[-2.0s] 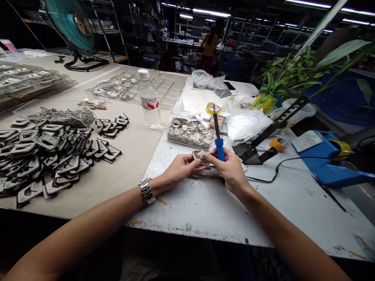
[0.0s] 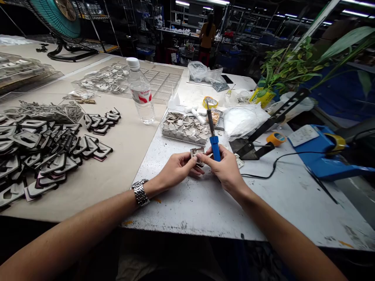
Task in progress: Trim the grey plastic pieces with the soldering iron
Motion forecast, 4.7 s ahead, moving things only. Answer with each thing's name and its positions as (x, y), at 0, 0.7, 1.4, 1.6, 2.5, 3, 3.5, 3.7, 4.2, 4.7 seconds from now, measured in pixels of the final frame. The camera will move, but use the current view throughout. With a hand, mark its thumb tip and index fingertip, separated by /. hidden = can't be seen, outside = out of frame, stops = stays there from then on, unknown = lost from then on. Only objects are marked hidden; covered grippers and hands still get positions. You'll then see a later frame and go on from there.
blue soldering iron: (214, 140) (212, 141) (226, 141) (218, 177) (208, 185) stops
grey plastic piece: (197, 155) (196, 154) (181, 155) (175, 155) (179, 160) (179, 160) (177, 158) stops
left hand: (203, 157)/(201, 164) (201, 154)/(200, 162) (185, 153)/(180, 163) (179, 154)/(174, 162) (180, 161)/(180, 168) (180, 161)/(177, 170) (181, 157)/(178, 167) stops
right hand: (198, 155)/(208, 155) (199, 154)/(206, 154) (221, 155)/(219, 151) (219, 188)/(219, 176) (209, 194)/(210, 180) stops

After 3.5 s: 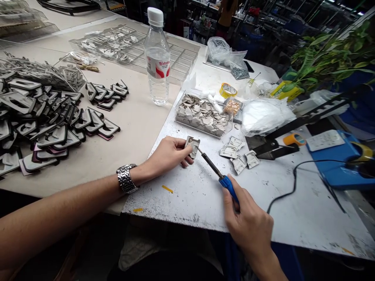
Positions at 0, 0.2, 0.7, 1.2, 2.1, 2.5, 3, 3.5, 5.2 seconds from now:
grey plastic piece: (192, 147) (192, 146) (192, 147) (192, 146) (193, 145) (193, 145) (191, 144) (192, 144) outside
left hand: (197, 147)/(193, 157) (196, 147)/(193, 157) (196, 148)/(193, 158) (196, 146)/(191, 156) (195, 146)/(191, 156) (195, 146)/(190, 156) (193, 146)/(189, 156) (195, 146)/(188, 157) outside/(5, 86)

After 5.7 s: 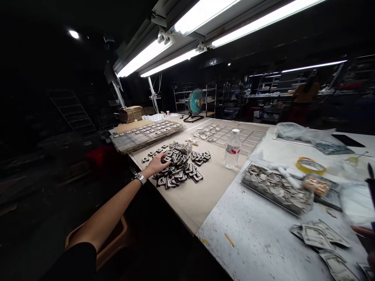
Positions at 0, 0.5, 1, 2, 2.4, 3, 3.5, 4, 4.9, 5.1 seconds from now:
blue soldering iron: hidden outside outside (267, 162) (327, 170) (322, 203) (323, 210) (319, 209) (316, 209) (315, 209)
grey plastic piece: hidden (161, 163) (253, 191) (265, 203) (263, 197) (285, 212) (291, 215) (290, 218) stops
left hand: (171, 162)/(168, 156) (170, 164)/(165, 155) (254, 199)/(261, 186) (270, 212)/(272, 203) (268, 192)/(267, 195) (285, 200)/(285, 217) (300, 224)/(301, 230) (299, 224)/(299, 227) (299, 224)/(297, 227) (301, 225)/(296, 229)

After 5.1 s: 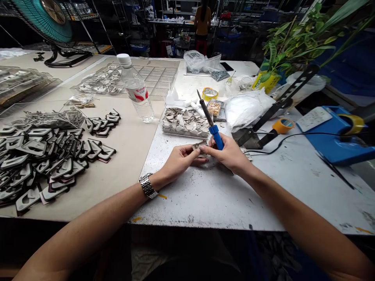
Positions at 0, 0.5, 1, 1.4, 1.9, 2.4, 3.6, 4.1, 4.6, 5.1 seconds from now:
blue soldering iron: (213, 130) (225, 114) (227, 175) (217, 181) (217, 181) (217, 181) stops
grey plastic piece: (200, 148) (199, 149) (181, 152) (184, 156) (185, 157) (184, 157) (182, 155) stops
left hand: (206, 150)/(205, 152) (203, 148)/(197, 157) (188, 151)/(181, 159) (190, 156)/(185, 163) (188, 157)/(186, 163) (189, 157)/(186, 164) (186, 154)/(185, 162) stops
right hand: (199, 148)/(212, 146) (220, 124)/(219, 123) (230, 188)/(228, 180) (219, 190)/(219, 179) (220, 190)/(219, 179) stops

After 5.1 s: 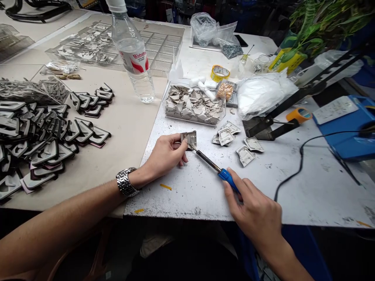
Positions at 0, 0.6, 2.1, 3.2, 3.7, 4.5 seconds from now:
blue soldering iron: (223, 174) (223, 175) hidden (261, 115) (282, 98) (204, 73)
grey plastic piece: hidden hidden hidden (71, 95) (171, 138) (198, 137)
left hand: (193, 141)/(190, 149) (193, 139)/(190, 148) (160, 125)/(164, 116) (84, 105)/(78, 93) (176, 145)/(180, 129) (202, 150)/(202, 140)

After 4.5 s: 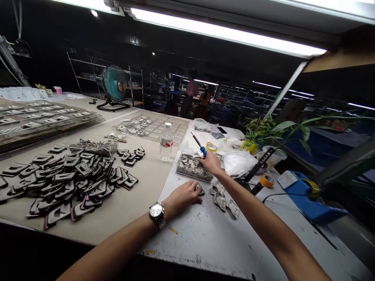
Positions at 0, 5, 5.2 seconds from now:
blue soldering iron: (203, 149) (223, 175) (225, 176)
left hand: (202, 201)/(202, 192) (203, 179)/(196, 185) (206, 181)/(196, 187)
right hand: (199, 160)/(203, 158) (214, 180)/(214, 184) (220, 182)/(217, 185)

